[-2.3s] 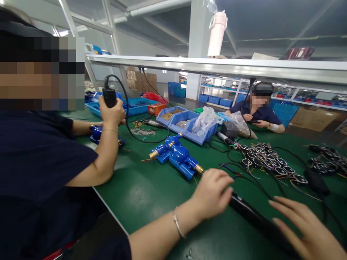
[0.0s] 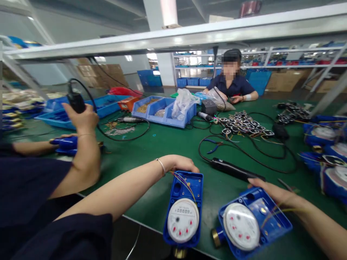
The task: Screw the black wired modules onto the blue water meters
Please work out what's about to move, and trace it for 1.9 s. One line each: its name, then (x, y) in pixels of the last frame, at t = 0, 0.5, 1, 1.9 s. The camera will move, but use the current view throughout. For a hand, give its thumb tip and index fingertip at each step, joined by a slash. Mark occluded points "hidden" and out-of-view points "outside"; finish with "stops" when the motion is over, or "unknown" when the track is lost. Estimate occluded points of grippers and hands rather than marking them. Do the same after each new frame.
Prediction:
blue water meter with loose wires: (184, 209) (200, 200) (205, 193) (216, 178)
blue water meter with loose wires: (253, 221) (237, 207) (242, 213) (247, 198)
left hand: (199, 176)/(195, 179) (211, 162)/(207, 170) (190, 193)/(188, 181) (210, 183)/(200, 174)
right hand: (249, 180)/(251, 195) (244, 160)/(238, 168) (258, 196)/(264, 186) (253, 164)/(251, 166)

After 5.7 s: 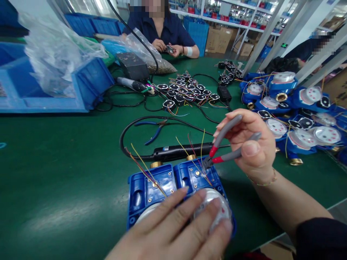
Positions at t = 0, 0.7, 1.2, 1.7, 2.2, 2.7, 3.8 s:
red and grey cutting pliers: (225, 147) (187, 169) (141, 185) (140, 184) (136, 186) (163, 166) (258, 175)
blue water meter with loose wires: (205, 199) (201, 220) stops
left hand: (197, 247)/(226, 231) (147, 169)/(129, 147) (125, 227)/(134, 219) (118, 248)/(126, 235) (119, 246)/(124, 237) (117, 248)/(124, 236) (43, 173)/(85, 163)
right hand: (244, 146)/(231, 117) (204, 178)/(205, 138) (150, 194)/(154, 153) (148, 191)/(153, 154) (142, 195)/(155, 154) (193, 168)/(193, 121) (203, 160)/(193, 148)

